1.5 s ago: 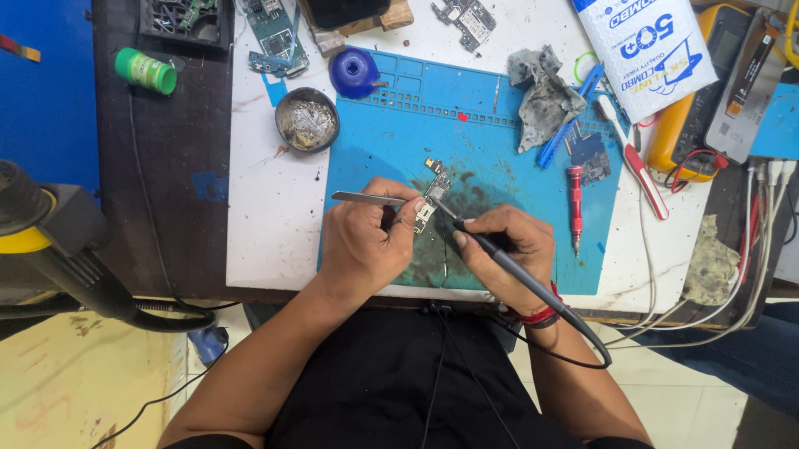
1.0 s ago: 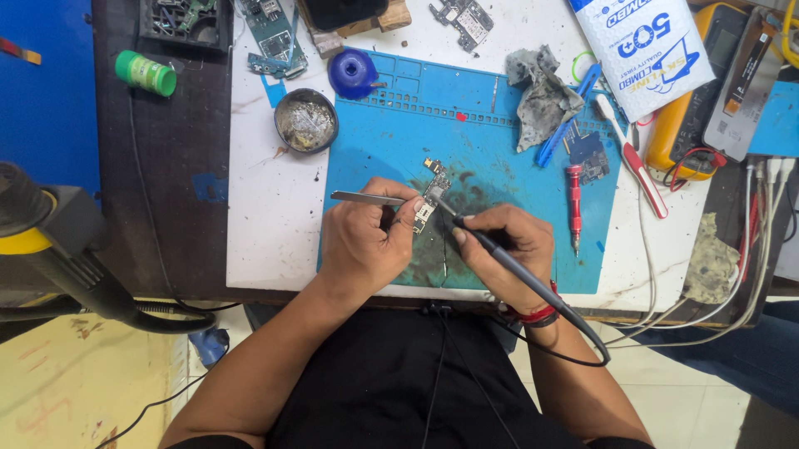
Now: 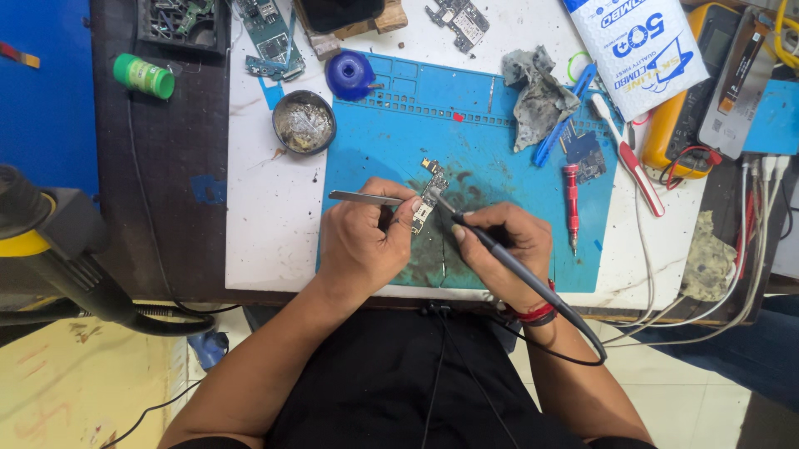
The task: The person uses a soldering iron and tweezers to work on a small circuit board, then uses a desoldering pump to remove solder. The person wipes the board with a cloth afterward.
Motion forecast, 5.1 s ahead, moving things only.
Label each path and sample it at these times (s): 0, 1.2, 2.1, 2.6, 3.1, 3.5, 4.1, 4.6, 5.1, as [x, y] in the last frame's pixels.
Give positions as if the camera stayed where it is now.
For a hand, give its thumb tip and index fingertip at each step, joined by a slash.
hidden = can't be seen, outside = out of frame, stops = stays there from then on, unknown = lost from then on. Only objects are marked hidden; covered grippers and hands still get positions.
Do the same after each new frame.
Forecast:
soldering iron: [501, 253] [501, 253] [502, 253] [502, 252] [502, 255] [501, 252] [498, 253] [498, 255] [472, 237]
metal tweezers: [370, 198] [369, 198] [368, 198] [368, 199] [368, 200] [368, 199] [369, 200] [368, 200] [326, 194]
left hand: [417, 200]/[405, 200] [416, 200]/[404, 200] [416, 201]/[404, 199] [416, 202]/[404, 200] [415, 201]/[403, 200] [415, 201]/[403, 199] [415, 200]/[403, 199] [415, 201]/[403, 199] [383, 188]/[376, 185]
right hand: [461, 228]/[469, 218] [463, 227]/[471, 219] [466, 226]/[476, 218] [468, 224]/[477, 216] [463, 229]/[473, 223] [465, 225]/[473, 219] [461, 226]/[469, 218] [458, 230]/[466, 222] [462, 221]/[442, 188]

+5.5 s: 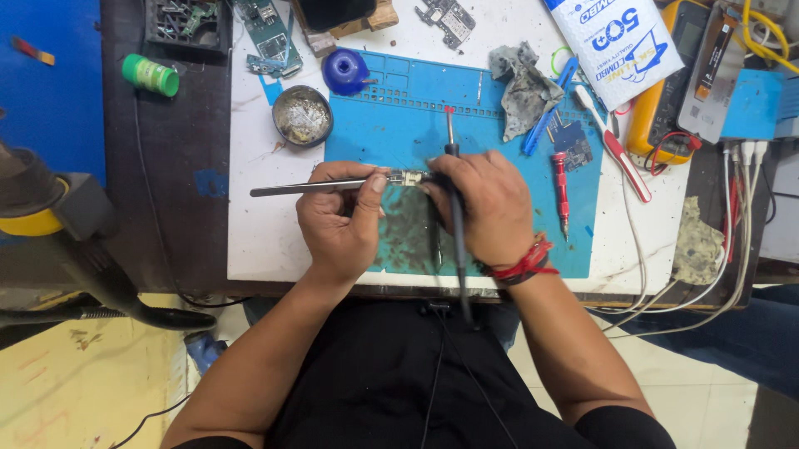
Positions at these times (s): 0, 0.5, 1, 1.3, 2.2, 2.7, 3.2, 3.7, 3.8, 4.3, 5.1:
soldering iron: [457, 215] [514, 238] [493, 241] [491, 243] [493, 239] [495, 240] [494, 241] [495, 235] [493, 237] [496, 235] [510, 232]
metal tweezers: [325, 186] [362, 187] [373, 190] [373, 190] [374, 190] [375, 189] [375, 189] [374, 189] [375, 188] [374, 189] [450, 93]
left hand: [379, 179]/[370, 173] [407, 181]/[399, 175] [412, 184]/[406, 181] [412, 183]/[406, 180] [413, 184]/[407, 180] [414, 183]/[406, 180] [414, 183]/[406, 180] [414, 183]/[406, 178] [414, 183]/[406, 179] [413, 183]/[405, 180] [395, 148]/[378, 113]
right hand: [428, 189]/[436, 164] [473, 205]/[478, 192] [455, 216]/[462, 208] [453, 217]/[460, 209] [454, 216]/[462, 208] [457, 216]/[463, 208] [455, 214]/[462, 206] [455, 211]/[463, 204] [455, 212]/[464, 204] [458, 208]/[467, 200] [473, 197]/[485, 190]

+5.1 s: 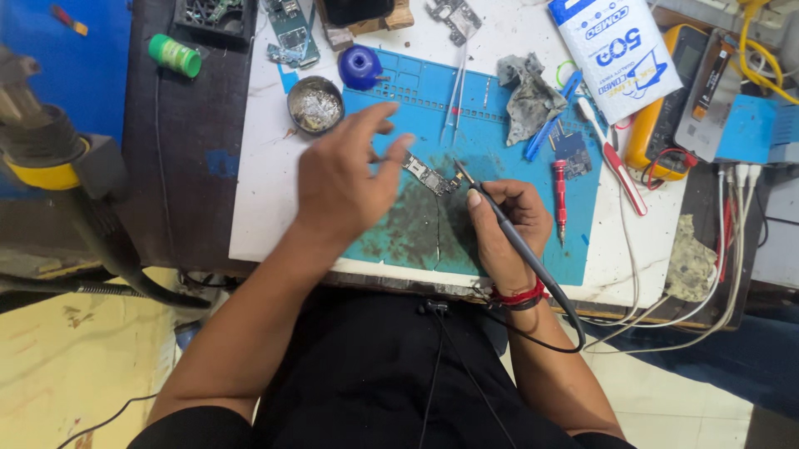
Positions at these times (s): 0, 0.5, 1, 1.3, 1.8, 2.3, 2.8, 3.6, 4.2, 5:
soldering iron: [509, 231] [511, 231] [508, 232] [509, 232] [506, 233] [505, 232] [506, 231] [509, 234] [509, 232] [489, 251]
round metal tin: [315, 105] [315, 105] [315, 105] [321, 109] [345, 127] [364, 126] stops
round blue desoldering wick spool: [360, 67] [360, 67] [360, 67] [360, 67] [360, 67] [360, 67] [360, 67] [361, 65] [345, 78] [418, 182]
left hand: [404, 141]/[389, 106] [228, 94]/[189, 47] [302, 102]/[268, 66] [348, 140]/[295, 72] [357, 156]/[326, 91] [365, 160]/[356, 100] [373, 157]/[354, 97] [370, 75]/[332, 63] [368, 93]/[353, 72] [434, 197]/[419, 183]
right hand: [475, 195]/[487, 189] [474, 195]/[485, 188] [475, 198]/[485, 189] [476, 197]/[486, 189] [473, 196]/[483, 189] [471, 199]/[482, 190] [471, 198]/[482, 189] [473, 198]/[484, 189] [475, 198]/[486, 189] [456, 221]/[468, 210]

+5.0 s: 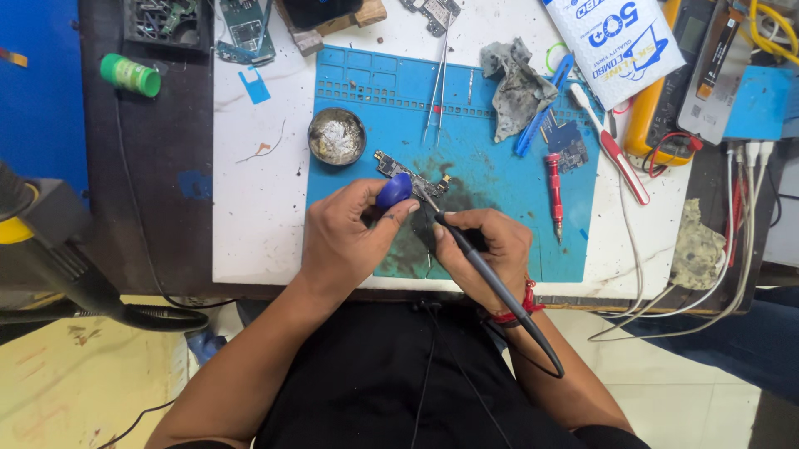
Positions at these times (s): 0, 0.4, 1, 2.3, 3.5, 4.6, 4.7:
left hand: [413, 207]/[395, 192] [413, 206]/[396, 191] [405, 206]/[394, 172] stops

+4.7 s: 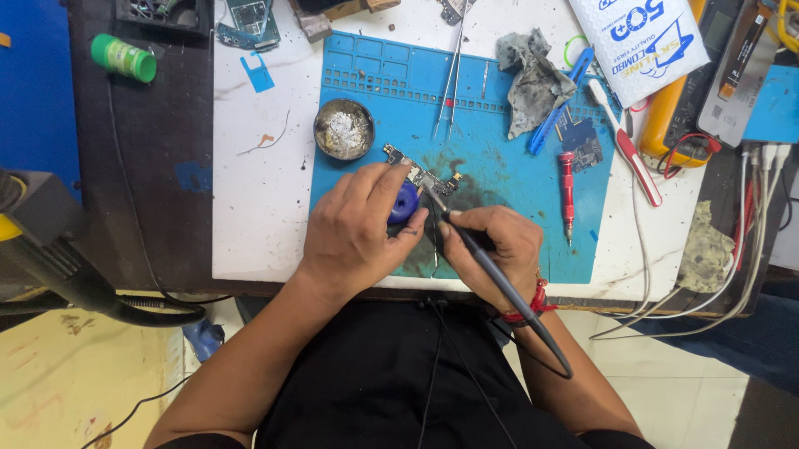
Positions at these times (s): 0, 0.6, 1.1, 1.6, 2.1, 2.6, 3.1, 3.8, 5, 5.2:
round blue desoldering wick spool: [401, 202] [408, 205] [409, 205] [410, 213] [415, 210] stops
left hand: [420, 214]/[404, 162] [421, 223]/[405, 169] [424, 223]/[409, 183] [427, 229]/[415, 172] stops

